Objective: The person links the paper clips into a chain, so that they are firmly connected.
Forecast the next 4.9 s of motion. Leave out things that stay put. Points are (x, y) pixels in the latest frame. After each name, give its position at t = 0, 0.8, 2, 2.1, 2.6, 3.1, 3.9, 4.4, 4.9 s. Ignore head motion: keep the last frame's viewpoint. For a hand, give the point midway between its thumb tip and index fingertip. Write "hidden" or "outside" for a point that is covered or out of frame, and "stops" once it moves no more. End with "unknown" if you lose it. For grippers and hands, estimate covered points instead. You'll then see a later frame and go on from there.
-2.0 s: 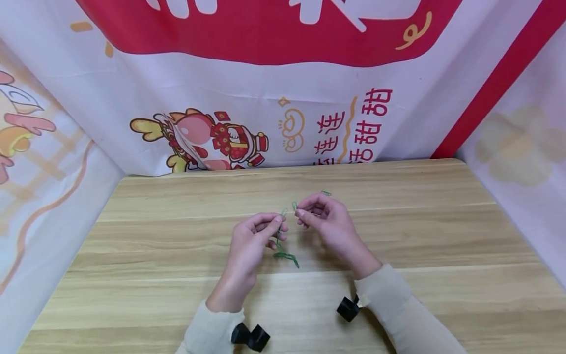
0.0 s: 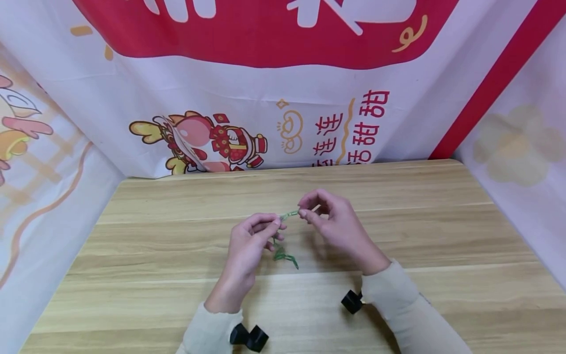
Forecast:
green paper clip: hidden hidden (319, 198) (317, 198) (302, 203) (299, 204) (296, 209) stops
right hand: (296, 210) (299, 199) (315, 198) (312, 198) (300, 204) (296, 207) (293, 208) (291, 213) (293, 207)

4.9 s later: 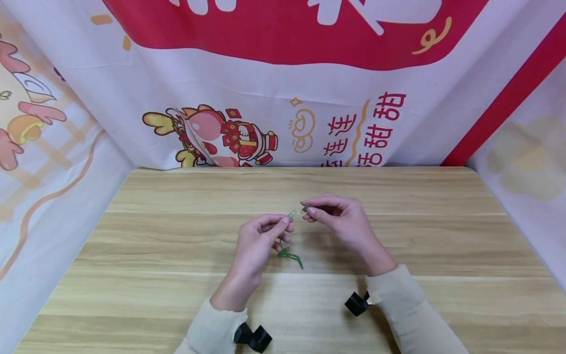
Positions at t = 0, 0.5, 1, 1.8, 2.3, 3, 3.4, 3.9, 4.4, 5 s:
green paper clip chain: (285, 252) (286, 253) (286, 252) (286, 251) (286, 252) (246, 261) (245, 261) (244, 260) (249, 261) (277, 249)
green paper clip: (304, 208) (300, 214) (298, 216) (299, 214) (292, 217) (266, 228) (264, 229) (265, 228) (288, 214) (313, 207)
left hand: (286, 219) (287, 221) (287, 221) (284, 219) (284, 222) (216, 230) (216, 230) (214, 230) (230, 224) (280, 205)
right hand: (302, 206) (297, 212) (293, 215) (299, 216) (289, 217) (266, 224) (261, 225) (263, 228) (284, 215) (310, 210)

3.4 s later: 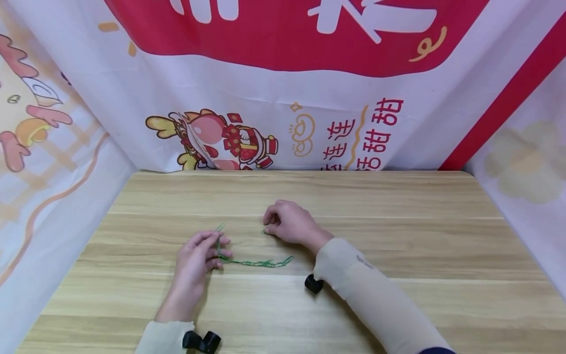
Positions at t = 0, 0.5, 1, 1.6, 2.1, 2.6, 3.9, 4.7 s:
green paper clip chain: (245, 263) (244, 262) (249, 263) (277, 251) (289, 250) stops
green paper clip: (264, 231) (265, 231) (288, 216) (312, 209) (319, 202) stops
left hand: (217, 232) (215, 232) (230, 226) (280, 208) (301, 209) stops
right hand: (261, 228) (263, 230) (284, 218) (310, 212) (319, 204) (316, 205) stops

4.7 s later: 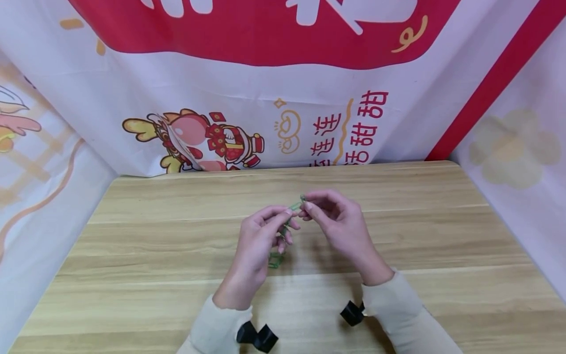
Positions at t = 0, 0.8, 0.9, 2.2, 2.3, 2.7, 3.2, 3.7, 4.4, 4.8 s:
green paper clip chain: (278, 253) (278, 254) (278, 254) (280, 256) (279, 257) (280, 256) (276, 251) (279, 255) (286, 215) (267, 211)
green paper clip: (303, 199) (304, 200) (304, 200) (301, 205) (300, 206) (300, 207) (299, 205) (301, 211) hidden hidden
left hand: (289, 212) (290, 213) (290, 212) (291, 215) (291, 214) (290, 213) (283, 209) (295, 216) (281, 168) (247, 154)
right hand: (301, 202) (302, 203) (302, 203) (299, 208) (299, 209) (299, 210) (300, 209) (299, 209) (271, 247) (286, 250)

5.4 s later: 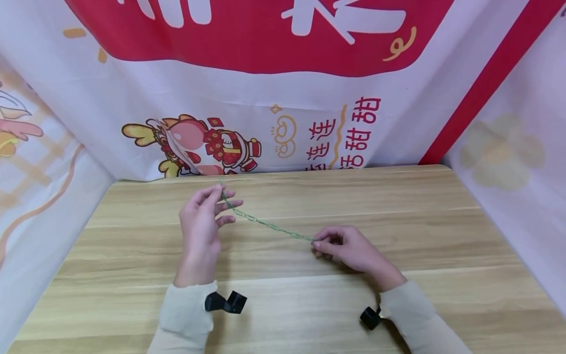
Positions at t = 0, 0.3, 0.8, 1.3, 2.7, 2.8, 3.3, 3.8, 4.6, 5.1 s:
green paper clip chain: (264, 223) (267, 232) (276, 233) (295, 248) (300, 240) (300, 240) (301, 241) (302, 245) (301, 249) (297, 271)
left hand: (218, 183) (218, 194) (227, 199) (271, 212) (296, 226) (296, 227) (297, 229) (299, 232) (294, 230) (291, 241)
right hand: (309, 245) (317, 240) (325, 231) (319, 219) (311, 221) (311, 221) (311, 223) (312, 224) (302, 229) (303, 243)

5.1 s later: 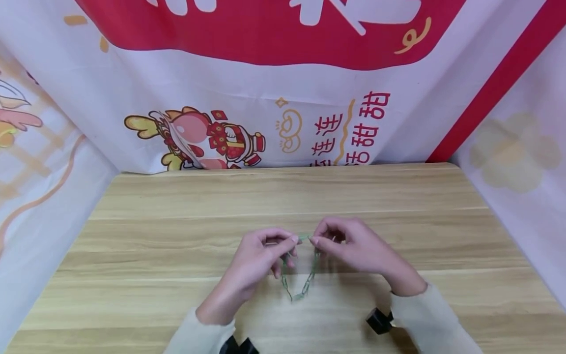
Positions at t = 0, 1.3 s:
green paper clip chain: (301, 269) (305, 232)
left hand: (295, 239) (290, 227)
right hand: (308, 242) (311, 225)

